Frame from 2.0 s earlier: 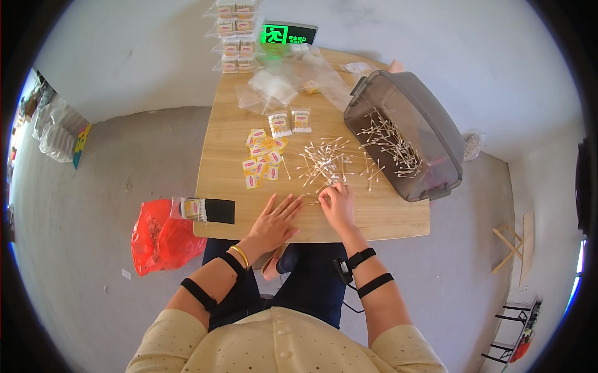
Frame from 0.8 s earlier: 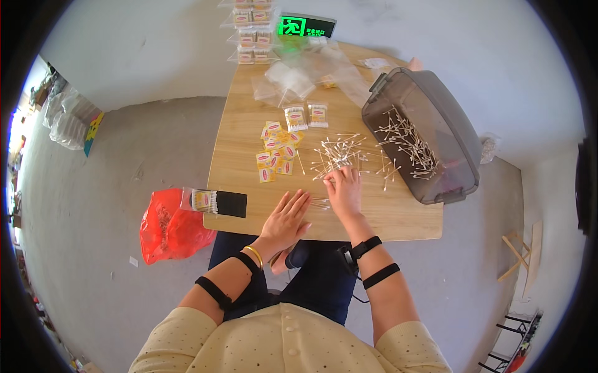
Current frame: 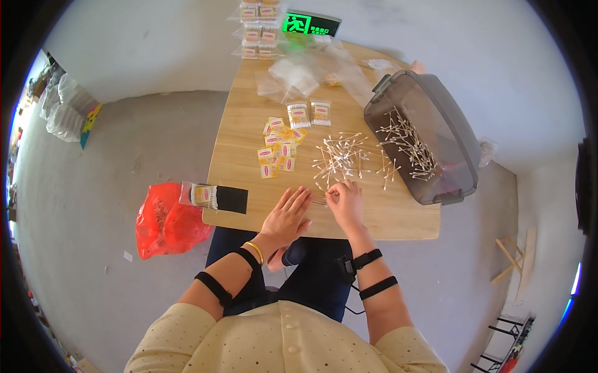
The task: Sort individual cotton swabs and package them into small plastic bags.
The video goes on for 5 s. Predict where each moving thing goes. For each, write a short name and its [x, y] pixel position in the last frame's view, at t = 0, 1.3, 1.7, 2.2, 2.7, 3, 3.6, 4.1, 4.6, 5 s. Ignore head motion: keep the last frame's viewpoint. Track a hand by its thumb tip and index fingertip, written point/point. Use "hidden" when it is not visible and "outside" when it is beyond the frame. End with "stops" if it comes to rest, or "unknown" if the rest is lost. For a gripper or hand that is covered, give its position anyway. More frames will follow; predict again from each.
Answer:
right hand: [327, 194]/[331, 194] [350, 208]/[354, 208] [330, 205]/[335, 203] [339, 178]/[339, 175] [340, 172]/[341, 169] [326, 193]/[328, 189] [332, 170]/[335, 169] [326, 162]/[325, 154] [323, 157]/[325, 157] [331, 153]/[334, 152]

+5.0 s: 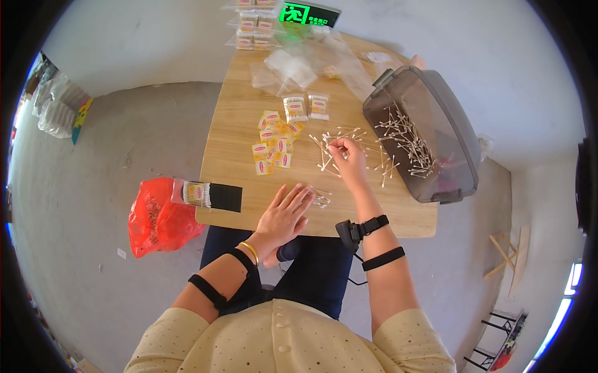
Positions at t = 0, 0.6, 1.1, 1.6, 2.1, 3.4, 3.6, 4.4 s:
right hand: [329, 148]/[332, 147] [340, 174]/[342, 174] [333, 178]/[335, 176] [333, 174]/[335, 174] [306, 199]/[310, 199] [338, 200]/[339, 189] [328, 194]/[325, 180] [338, 200]/[335, 184]

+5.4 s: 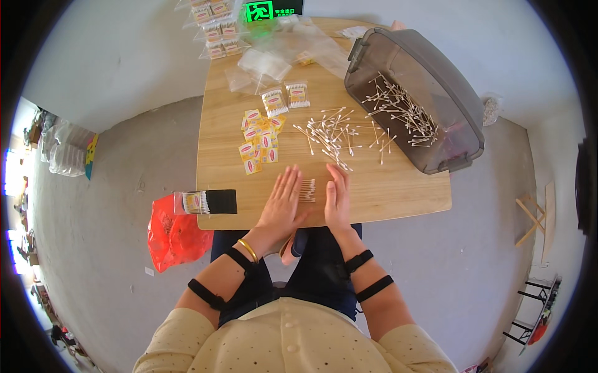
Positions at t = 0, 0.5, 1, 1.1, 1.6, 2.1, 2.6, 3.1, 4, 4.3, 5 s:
left hand: [310, 209]/[301, 174] [296, 214]/[274, 179] [304, 211]/[280, 177] [301, 211]/[279, 175] [291, 214]/[278, 172] stops
right hand: [330, 182]/[329, 166] [301, 207]/[321, 173] [290, 208]/[306, 174] [292, 208]/[306, 174] [297, 220]/[294, 199] [297, 217]/[295, 195] [297, 211]/[298, 191] [298, 204]/[301, 187] [298, 194]/[301, 179] [300, 195]/[302, 177] [292, 208]/[306, 175]

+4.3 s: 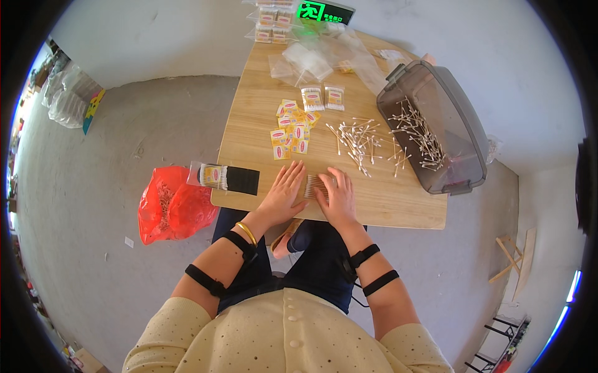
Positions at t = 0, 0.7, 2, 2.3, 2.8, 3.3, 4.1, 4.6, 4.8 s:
bunch of cotton swabs: [317, 186] [316, 187] [234, 178] [226, 177] [214, 176] [214, 176] hidden hidden hidden
bunch of cotton swabs: hidden hidden hidden hidden hidden hidden [318, 173] [319, 193] [317, 194]
left hand: [307, 203]/[304, 165] [319, 207]/[303, 170] [207, 157]/[215, 165] [207, 154]/[213, 167] [207, 157]/[202, 171] [189, 156]/[196, 170] [299, 201]/[298, 182] [308, 219]/[313, 186] [307, 220]/[312, 188]
right hand: [317, 190]/[322, 174] [304, 201]/[325, 173] [234, 191]/[245, 163] [218, 194]/[235, 162] [219, 200]/[238, 165] [233, 196]/[244, 165] [324, 182]/[328, 179] [329, 201]/[336, 189] [327, 202]/[332, 192]

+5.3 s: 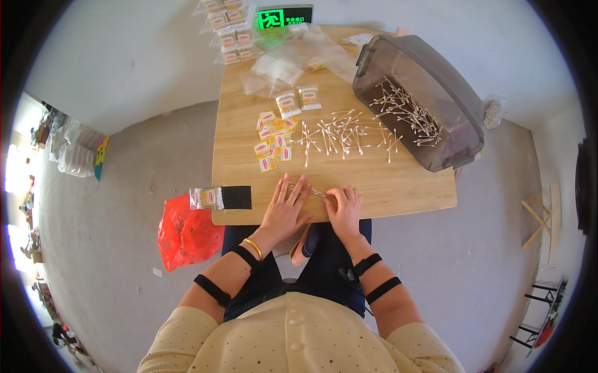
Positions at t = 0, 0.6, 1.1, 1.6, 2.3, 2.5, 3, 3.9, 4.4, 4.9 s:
right hand: [326, 200]/[328, 194] [307, 161]/[313, 156] [341, 170]/[341, 167] [318, 183]/[314, 178] [315, 143]/[316, 142] [320, 152]/[322, 151] [298, 150]/[305, 146] [333, 150]/[335, 148] [339, 150]/[342, 148] [328, 165]/[330, 164]

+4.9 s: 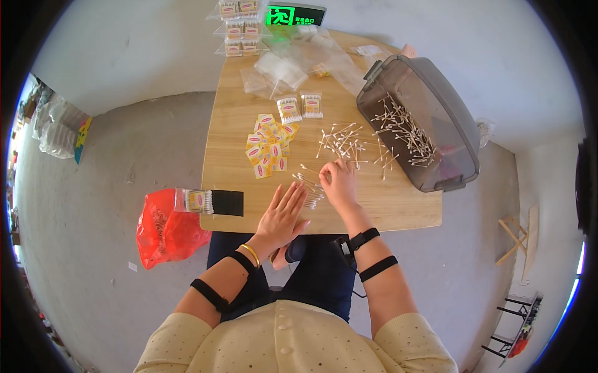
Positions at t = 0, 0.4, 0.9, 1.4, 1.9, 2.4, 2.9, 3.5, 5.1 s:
bunch of cotton swabs: [310, 192] [309, 192] [309, 192] [308, 195] [302, 194] [306, 193] [300, 190] [303, 195] [296, 194]
left hand: [308, 222]/[305, 191] [306, 221]/[302, 190] [306, 221]/[303, 190] [307, 221]/[301, 189] [306, 215]/[303, 184] [309, 208]/[302, 176] [310, 199]/[294, 167] [304, 203]/[305, 173] [299, 215]/[282, 178]
right hand: [322, 175]/[324, 174] [331, 167]/[333, 167] [338, 161]/[341, 158] [328, 184]/[324, 178] [310, 185]/[309, 169] [330, 192]/[328, 176] [308, 182]/[308, 164] [334, 192]/[335, 175] [288, 213]/[307, 182]

